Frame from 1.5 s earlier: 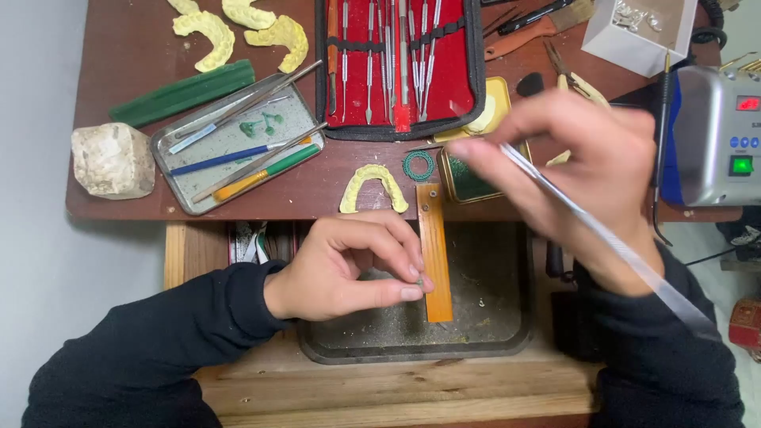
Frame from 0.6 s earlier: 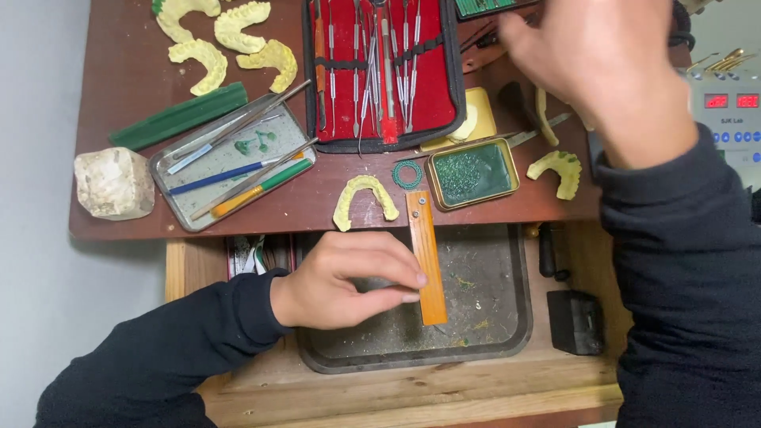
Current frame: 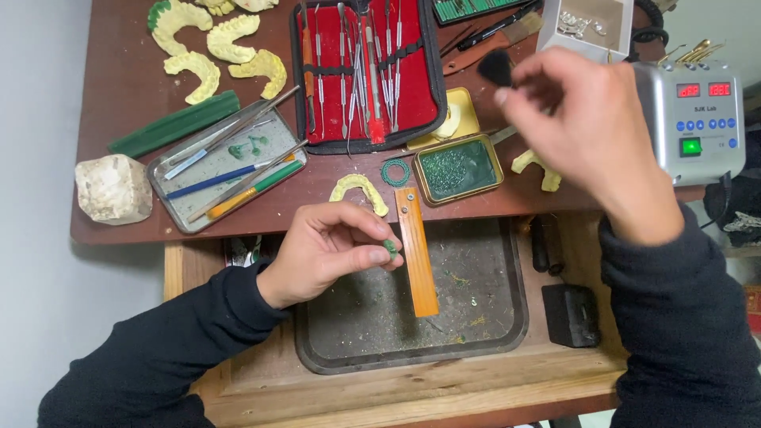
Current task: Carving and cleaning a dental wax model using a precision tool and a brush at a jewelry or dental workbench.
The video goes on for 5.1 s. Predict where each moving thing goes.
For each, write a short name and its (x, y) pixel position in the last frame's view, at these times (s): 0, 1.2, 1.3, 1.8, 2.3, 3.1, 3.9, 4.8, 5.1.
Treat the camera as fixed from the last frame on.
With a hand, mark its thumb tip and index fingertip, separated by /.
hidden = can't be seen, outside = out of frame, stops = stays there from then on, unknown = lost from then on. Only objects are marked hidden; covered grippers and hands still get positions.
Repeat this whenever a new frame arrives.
black soft dusting brush: (509, 81) (430, 266) (430, 247) (419, 255) (437, 258) (419, 276) (436, 246) (410, 278) (418, 281)
small green wax teeth piece: (390, 247) (390, 255) (389, 262) (390, 260) (388, 259) (388, 266) (393, 258) (389, 273) (390, 267)
left hand: (382, 260)/(383, 237) (382, 263)/(378, 247) (379, 263)/(377, 248) (383, 266)/(378, 251) (380, 262)/(375, 248) (380, 267)/(375, 251) (380, 275)/(380, 261) (388, 293)/(374, 268) (387, 291)/(379, 248)
right hand: (501, 100)/(513, 88) (446, 300)/(440, 276) (457, 281)/(448, 251) (429, 301)/(433, 277) (442, 291)/(457, 271) (423, 308)/(432, 290) (436, 279)/(450, 268) (417, 309)/(428, 290) (430, 309)/(439, 291)

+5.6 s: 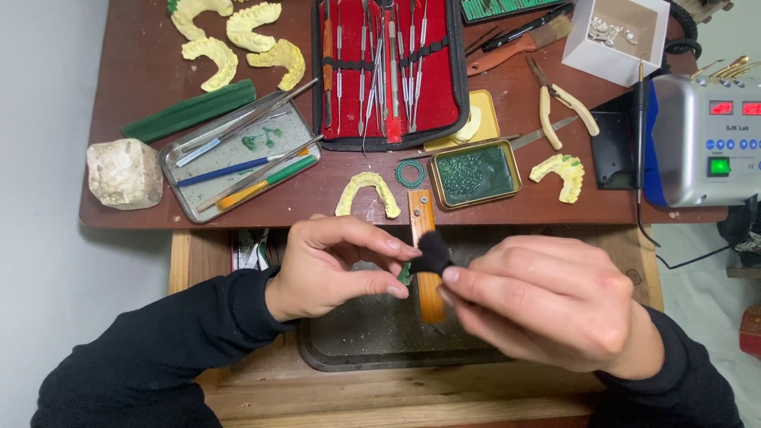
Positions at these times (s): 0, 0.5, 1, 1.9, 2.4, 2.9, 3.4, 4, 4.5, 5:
black soft dusting brush: (445, 265) (474, 265) (428, 309) (510, 105) stops
small green wax teeth piece: (405, 275) (407, 274) (407, 267) (359, 216) (349, 190) (373, 252) (382, 257) (393, 260) (380, 250) (389, 265)
yellow dental arch cast: (369, 187) (369, 187) (369, 187) (369, 187) (365, 194) (407, 213) (396, 224) (404, 223) (394, 228) (402, 270)
left hand: (401, 297)/(397, 251) (397, 299)/(395, 252) (399, 290)/(394, 249) (361, 230)/(354, 211) (346, 204)/(341, 183) (375, 264)/(359, 251) (385, 276)/(368, 257) (383, 273)/(380, 256) (393, 278)/(371, 247) (386, 276)/(383, 264)
right hand: (446, 309)/(451, 286) (466, 281)/(490, 276) (431, 328)/(437, 309) (505, 117)/(521, 115) (375, 192)/(397, 190) (392, 253)/(425, 242) (386, 279)/(395, 265) (387, 273)/(397, 263) (401, 283)/(400, 265) (419, 284)/(427, 256)

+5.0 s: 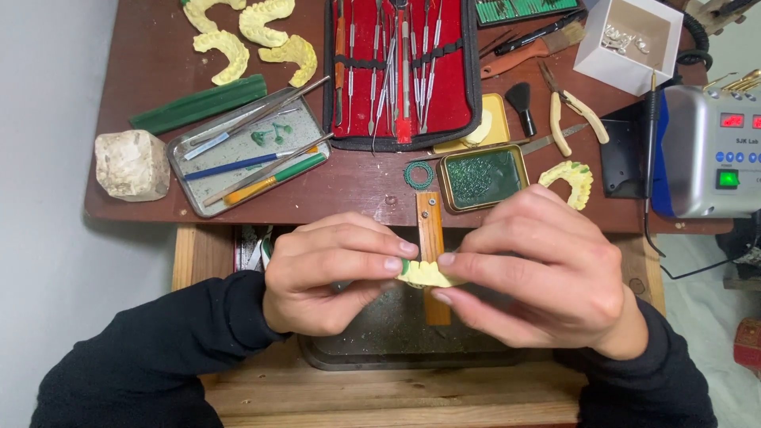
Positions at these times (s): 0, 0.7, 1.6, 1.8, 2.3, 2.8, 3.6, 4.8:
small green wax teeth piece: (404, 266) (405, 281) (408, 288) (405, 287) (401, 282) (402, 265) (395, 223) (407, 252)
yellow dental arch cast: (426, 273) (425, 286) (423, 292) (426, 295) (414, 291) (425, 285) (362, 233) (395, 222)
thin metal needle file: (471, 149) (471, 149) (471, 149) (471, 149) (471, 149) (471, 149) (471, 149) (493, 141)
left hand: (399, 277)/(398, 266) (372, 294)/(400, 287) (395, 304)/(388, 284) (392, 302)/(388, 279) (387, 281)/(388, 273) (384, 283)/(391, 276) (391, 243)/(390, 208) (407, 268)/(400, 166)
right hand: (435, 287)/(444, 259) (440, 286)/(443, 260) (436, 295)/(439, 267) (437, 305)/(441, 276) (437, 294)/(438, 280) (417, 306)/(436, 275) (498, 195)/(506, 176) (534, 138)/(534, 132)

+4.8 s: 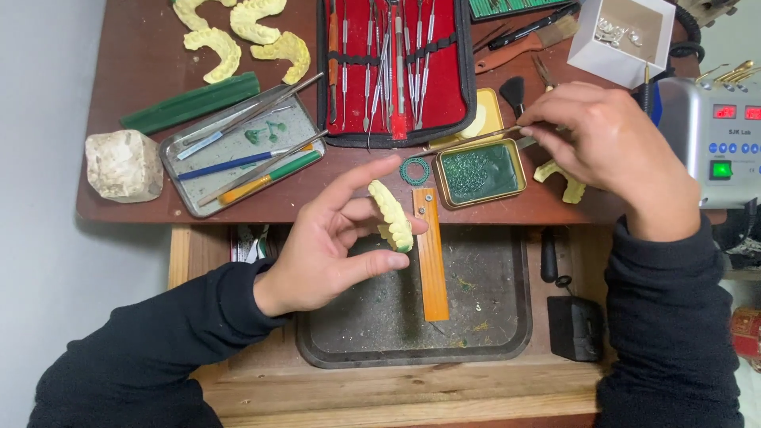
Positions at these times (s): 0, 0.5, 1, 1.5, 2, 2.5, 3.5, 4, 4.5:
small green wax teeth piece: (404, 247) (400, 246) (403, 252) (386, 251) (386, 257) (388, 262) (394, 268) stops
yellow dental arch cast: (391, 216) (390, 217) (392, 223) (381, 225) (378, 235) (383, 237) stops
thin metal needle file: (487, 136) (586, 108) (473, 193) (451, 248) (442, 243) (442, 249) (462, 250) (448, 250) (452, 253)
left hand: (404, 263)/(395, 161) (405, 263)/(393, 181) (405, 270)/(398, 186) (402, 266)/(388, 195) (404, 269)/(392, 222) (404, 276)/(393, 209) (401, 280)/(390, 205) (403, 283)/(389, 216) (402, 285)/(391, 215)
right hand: (529, 132)/(529, 126) (552, 195)/(548, 114) (486, 223)/(473, 185) (489, 238)/(492, 236) (484, 242)/(486, 235) (488, 244)/(483, 241) (504, 239)/(509, 241) (488, 243)/(492, 242) (491, 247)/(493, 241)

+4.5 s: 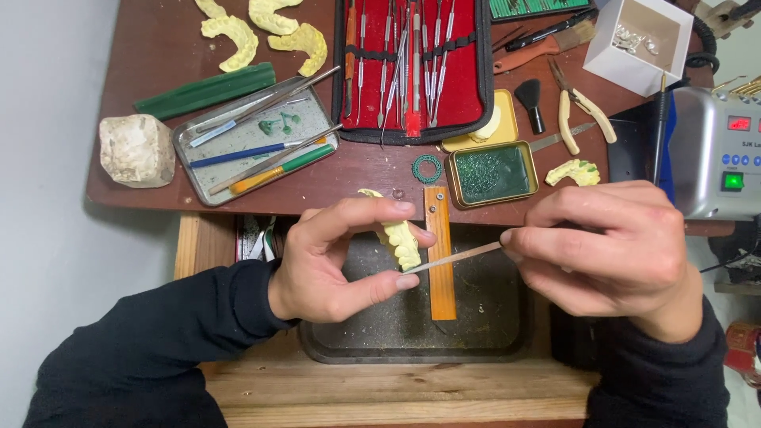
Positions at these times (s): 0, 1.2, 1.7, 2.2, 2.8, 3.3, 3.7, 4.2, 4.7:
right hand: (509, 248)/(511, 242) (523, 244)/(523, 249) (518, 235)/(516, 240) (517, 234)/(513, 240) (511, 244)/(508, 244) (533, 226)/(533, 241) (516, 238)/(517, 241) stops

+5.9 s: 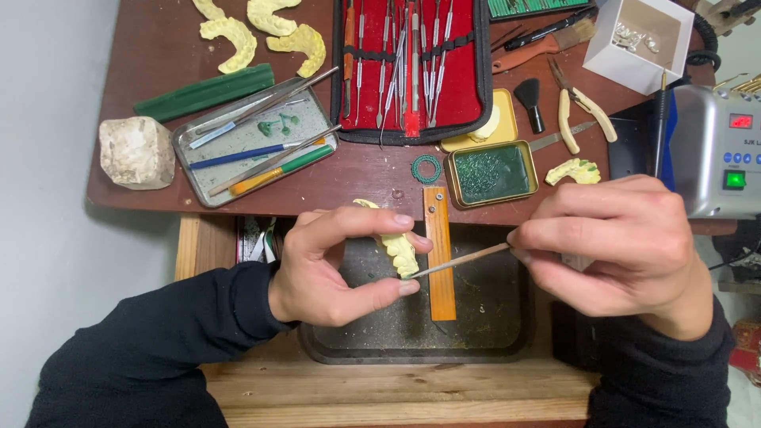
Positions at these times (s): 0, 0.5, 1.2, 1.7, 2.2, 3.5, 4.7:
thin metal needle file: (485, 252) (477, 251) (497, 250) (475, 253) (470, 256) (473, 252) (462, 254)
left hand: (421, 284)/(408, 224) (420, 286)/(407, 223) (420, 286)/(404, 222) (422, 286)/(402, 224) (422, 286)/(402, 224) (416, 294)/(399, 223) (410, 298)/(400, 215)
right hand: (521, 236)/(521, 239) (512, 241)/(510, 242) (538, 226)/(540, 243) (508, 245)/(506, 244) (502, 250)/(502, 249) (499, 246)/(505, 246) (492, 247)/(494, 244)

